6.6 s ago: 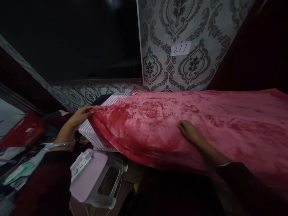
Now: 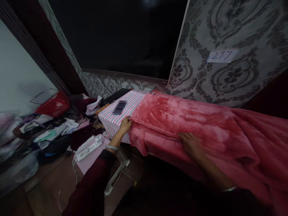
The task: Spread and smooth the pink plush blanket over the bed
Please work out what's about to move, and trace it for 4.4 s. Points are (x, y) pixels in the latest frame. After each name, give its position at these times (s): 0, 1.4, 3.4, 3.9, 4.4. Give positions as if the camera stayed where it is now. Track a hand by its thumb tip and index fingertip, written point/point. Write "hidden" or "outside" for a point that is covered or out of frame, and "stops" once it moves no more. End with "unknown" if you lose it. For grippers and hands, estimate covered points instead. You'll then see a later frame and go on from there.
pink plush blanket: (216, 137) (225, 140) (194, 121) (201, 122) (203, 123)
left hand: (132, 123)/(132, 119) (133, 118)/(131, 119) (186, 143)/(192, 137) (182, 138)/(191, 134) (183, 137)/(189, 133)
right hand: (184, 139)/(176, 135) (182, 139)/(177, 134) (206, 148)/(199, 143) unknown

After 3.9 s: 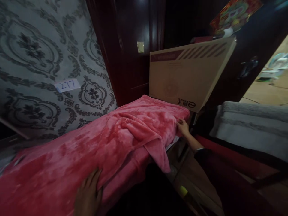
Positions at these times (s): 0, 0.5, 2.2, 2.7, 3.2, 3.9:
pink plush blanket: (101, 150) (103, 149) (104, 151) (102, 149) (98, 154) (97, 162)
left hand: (97, 186)/(102, 170) (96, 185)/(100, 171) (145, 129)/(146, 127) unknown

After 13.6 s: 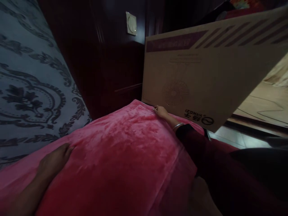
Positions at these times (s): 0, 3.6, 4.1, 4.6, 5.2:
pink plush blanket: (112, 165) (113, 171) (112, 171) (123, 166) (139, 156)

